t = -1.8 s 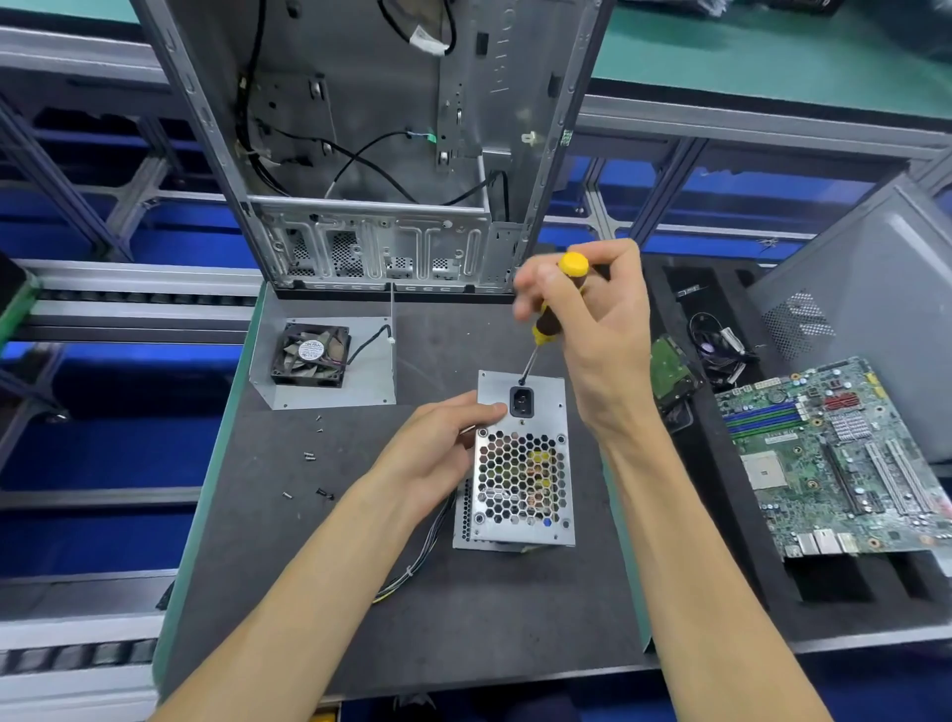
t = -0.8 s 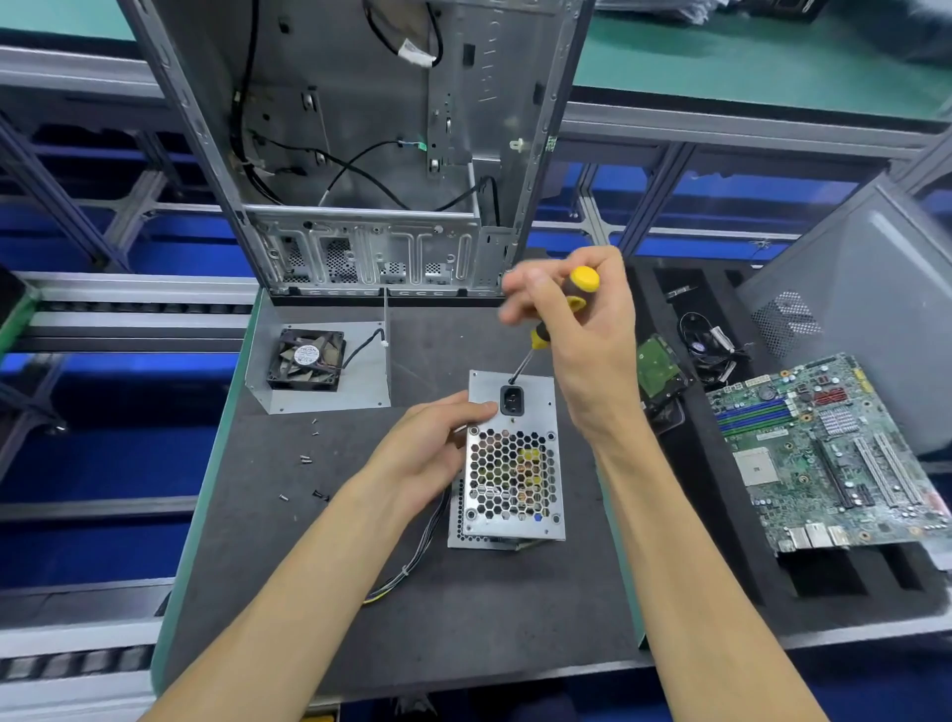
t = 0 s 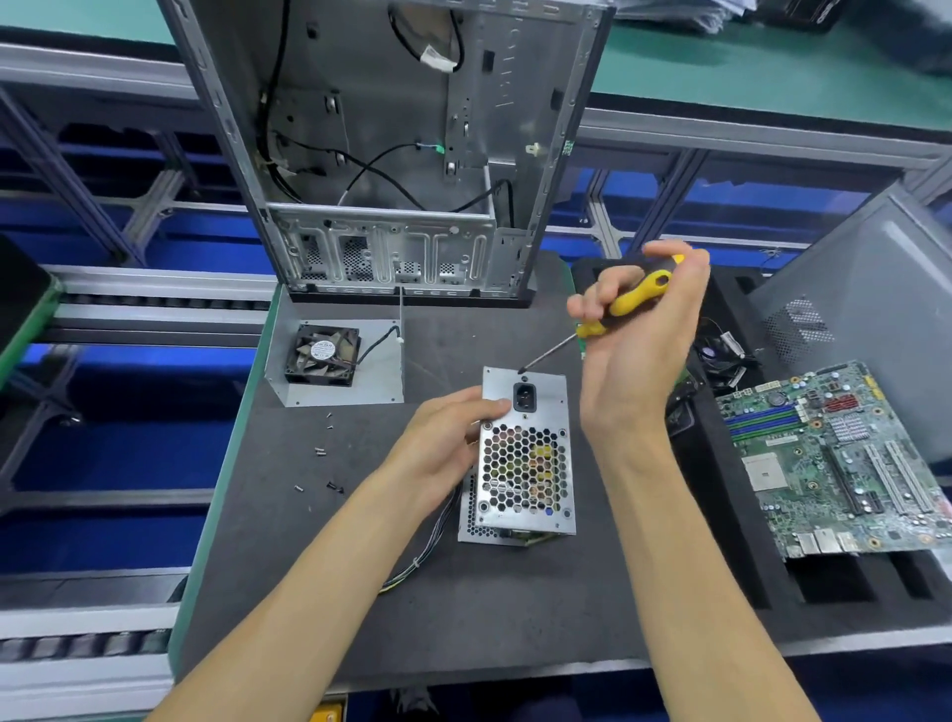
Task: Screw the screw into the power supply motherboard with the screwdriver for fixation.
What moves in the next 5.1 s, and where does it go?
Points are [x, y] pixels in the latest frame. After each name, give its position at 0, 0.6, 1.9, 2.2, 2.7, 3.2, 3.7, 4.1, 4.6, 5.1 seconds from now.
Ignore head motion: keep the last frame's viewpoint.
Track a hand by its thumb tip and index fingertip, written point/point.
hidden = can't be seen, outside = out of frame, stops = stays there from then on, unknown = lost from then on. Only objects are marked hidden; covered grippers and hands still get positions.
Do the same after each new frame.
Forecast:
yellow and black screwdriver: [598, 325] [559, 377] [416, 424] [505, 378] [625, 394] [618, 391] [649, 389] [639, 374] [605, 372] [578, 362]
small black screw: [339, 490] [339, 490] [335, 479] [417, 434] [536, 413] [534, 408] [553, 409] [565, 412] [548, 411] [544, 411]
left hand: [511, 411]/[522, 398] [499, 386]/[507, 395] [338, 469]/[345, 471] [405, 431]/[411, 428] [530, 412]/[539, 409] [524, 410]/[534, 405] [498, 377]/[475, 375] [515, 415]/[530, 418] stops
right hand: [662, 255]/[628, 260] [617, 319]/[588, 328] [458, 336]/[436, 366] [576, 293]/[549, 321] [708, 362]/[694, 377] [693, 361]/[685, 376] [738, 353]/[717, 369] [716, 317]/[675, 346] [669, 306]/[631, 341] [588, 278]/[604, 292]

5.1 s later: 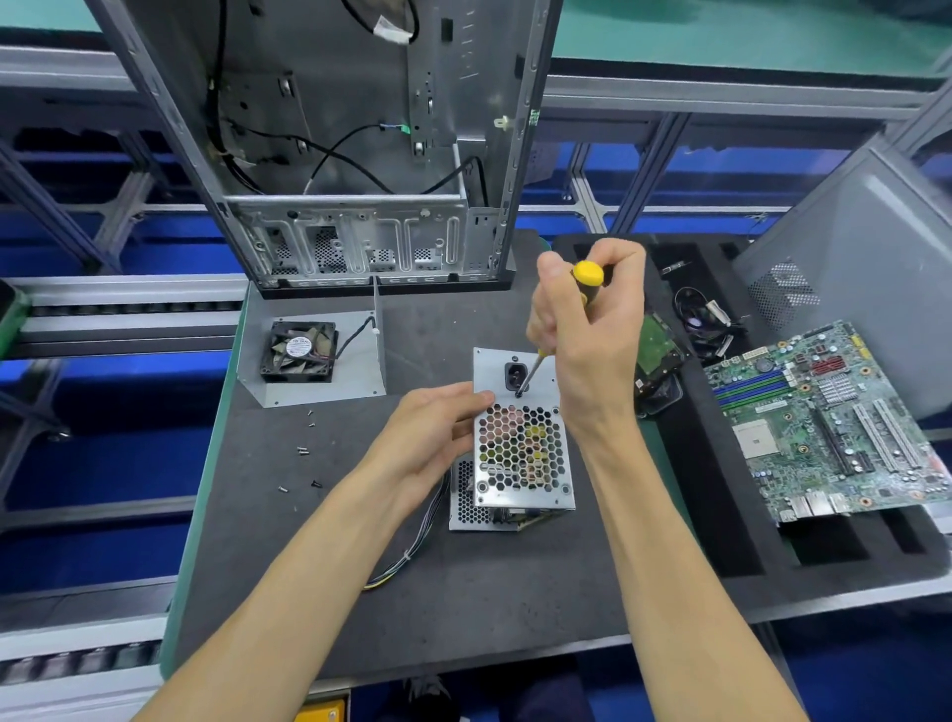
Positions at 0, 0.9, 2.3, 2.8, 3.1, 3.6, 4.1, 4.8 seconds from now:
yellow and black screwdriver: [550, 341] [533, 343] [556, 357] [540, 353] [539, 353] [559, 356] [566, 363] [533, 395]
left hand: [494, 399]/[511, 397] [492, 402]/[510, 396] [486, 403]/[503, 399] [483, 404]/[502, 401] [485, 404]/[503, 401] [493, 399]/[509, 402] [453, 400]/[442, 394] [452, 448]/[439, 440]
right hand: [554, 251]/[573, 265] [521, 271]/[534, 268] [560, 280]/[553, 270] [556, 282]/[528, 283] [556, 275]/[508, 269] [576, 283]/[550, 296] [493, 370]/[548, 369] [449, 413]/[526, 381]

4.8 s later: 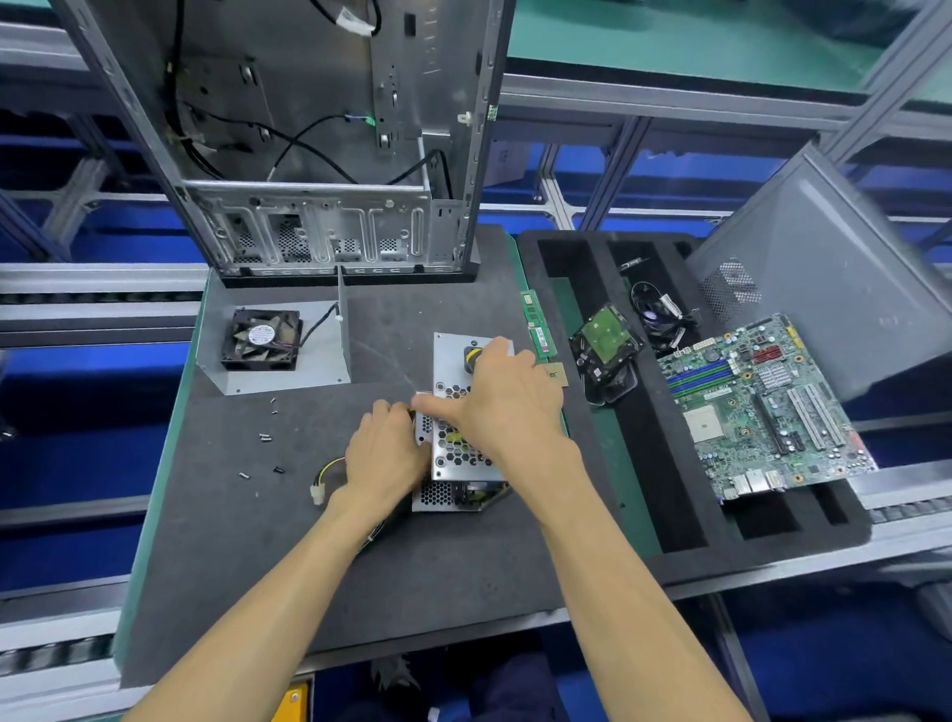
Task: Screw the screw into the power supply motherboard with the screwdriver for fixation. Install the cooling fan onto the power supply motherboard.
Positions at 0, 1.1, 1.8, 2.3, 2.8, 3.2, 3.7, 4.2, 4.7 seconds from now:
yellow and black screwdriver: [488, 375] [537, 458] [533, 460] [555, 390] [349, 371] [300, 448] stops
open power supply unit with circuit board and wires: [473, 429] [441, 458] stops
black cooling fan: [262, 338] [262, 338] [262, 338] [262, 338] [262, 338] [262, 338] [262, 332] [274, 350] [312, 308]
left hand: [416, 432]/[403, 426] [392, 422]/[365, 402] [491, 410]/[479, 401] [477, 370]/[484, 367] [350, 381]/[354, 369] [298, 448]/[294, 444] [288, 356]/[290, 304] [291, 369]/[296, 311] [342, 289]/[285, 248]
right hand: [409, 395]/[485, 365] [491, 418]/[515, 427] [490, 418]/[513, 425] [559, 339]/[554, 343] [367, 312]/[358, 320] [323, 368]/[314, 375] [346, 341]/[337, 345] [368, 332]/[357, 332] [313, 270]/[312, 281]

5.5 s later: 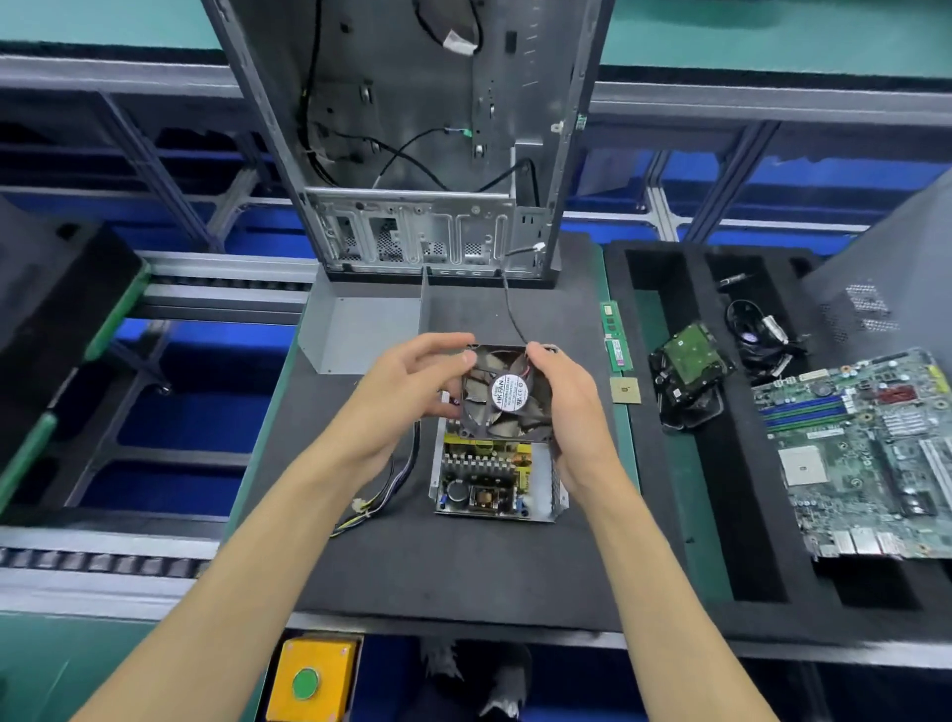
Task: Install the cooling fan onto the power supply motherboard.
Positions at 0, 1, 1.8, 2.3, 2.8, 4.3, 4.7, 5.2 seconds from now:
black cooling fan: [507, 393] [521, 458] [546, 468] stops
left hand: [472, 356]/[480, 341] [513, 421]/[496, 418] [555, 454]/[540, 463] [505, 367]/[503, 364] [518, 388]/[516, 385] [517, 395]/[525, 402] [510, 394]/[520, 395] [517, 393]/[517, 398]
right hand: [519, 346]/[504, 370] [603, 405]/[586, 383] [564, 412]/[562, 388] [565, 394]/[570, 369] [562, 394]/[553, 376] [558, 396]/[552, 376] [559, 393]/[553, 374] [566, 388]/[555, 372]

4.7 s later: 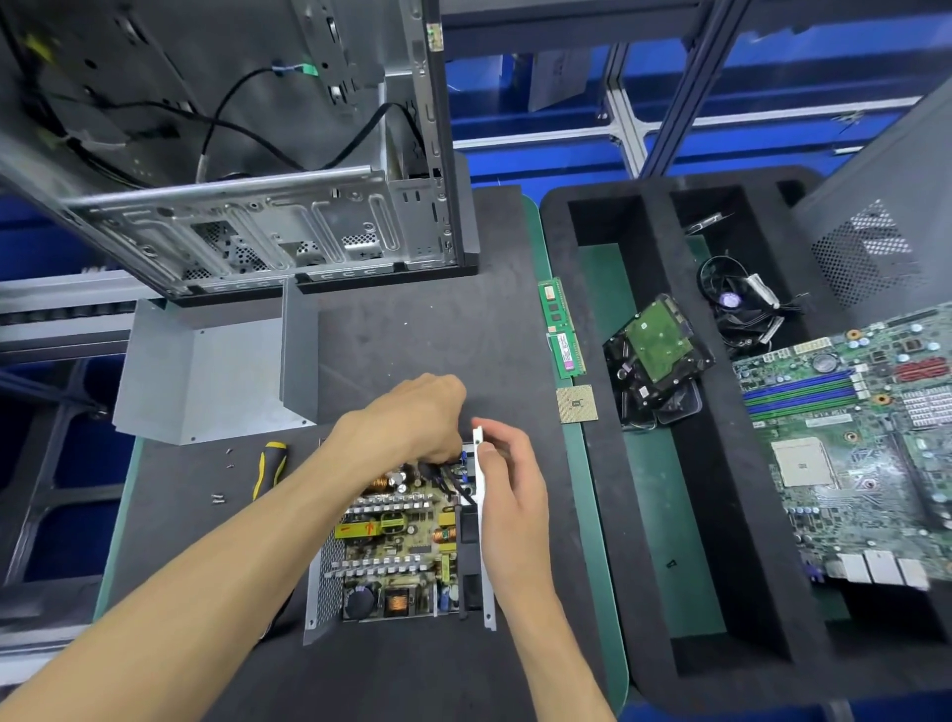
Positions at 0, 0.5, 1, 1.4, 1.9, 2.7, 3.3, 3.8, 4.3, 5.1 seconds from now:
left hand: [427, 438]/[442, 435] [437, 435]/[439, 438] [430, 431]/[435, 443] [443, 442]/[444, 445] [431, 430]/[438, 442] [436, 434]/[446, 447] [437, 437]/[449, 452] [439, 435]/[449, 449] [434, 435]/[446, 451] [447, 452]/[444, 446]

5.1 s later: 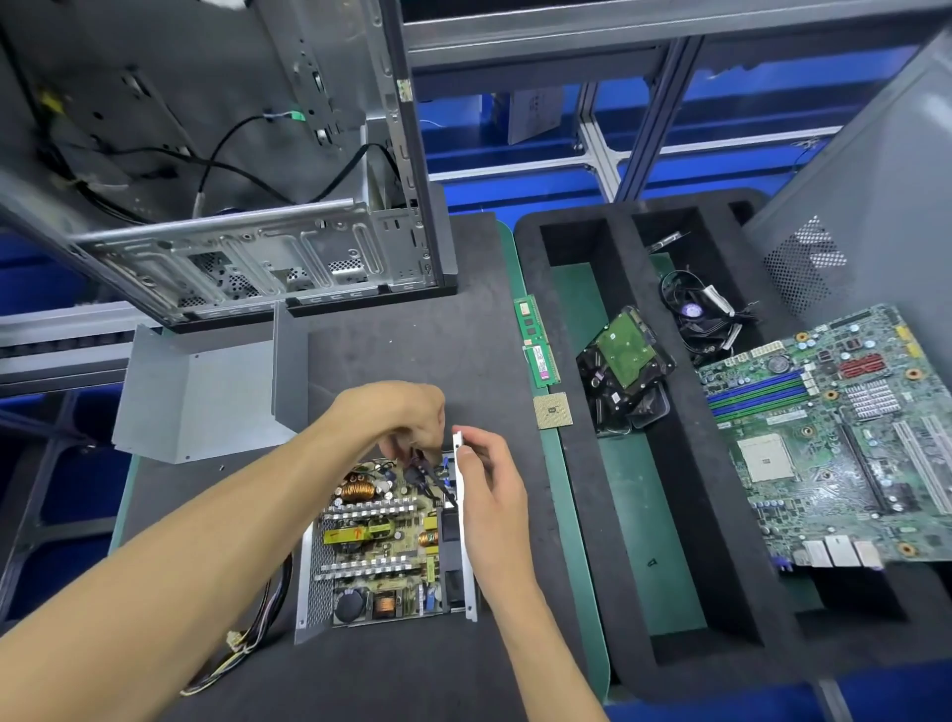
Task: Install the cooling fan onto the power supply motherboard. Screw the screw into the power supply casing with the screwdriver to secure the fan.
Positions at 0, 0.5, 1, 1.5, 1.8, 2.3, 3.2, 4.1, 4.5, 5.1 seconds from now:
yellow and black screwdriver: [262, 490] [262, 490] [262, 490] [262, 490] [262, 490] [262, 490] [305, 477] [326, 409] [330, 418] [414, 342]
open power supply unit with circuit board and wires: hidden hidden [393, 533] [379, 587] [424, 582] [391, 543] [366, 548] stops
black cooling fan: hidden hidden [454, 552] [436, 596] [448, 601] [388, 560] [374, 563] stops
small silver screw: hidden [211, 514] [211, 514] [211, 514] [211, 514] [211, 514] [211, 514] [211, 514] [214, 514] [205, 459]
left hand: [432, 460]/[429, 455] [432, 415]/[418, 436] [487, 563]/[448, 549] [458, 579]/[432, 570] [451, 584]/[457, 557] [378, 567]/[394, 526] [253, 513]/[229, 538] [160, 518]/[179, 506] [202, 516]/[205, 515] [193, 476]/[210, 466]
right hand: [459, 446]/[450, 429] [461, 448]/[449, 431] [493, 456]/[471, 437] [463, 457]/[446, 433] [469, 436]/[460, 401] [418, 440]/[408, 396] [203, 435]/[181, 458] [189, 400]/[220, 416] [207, 411]/[230, 425] [326, 336]/[321, 358]

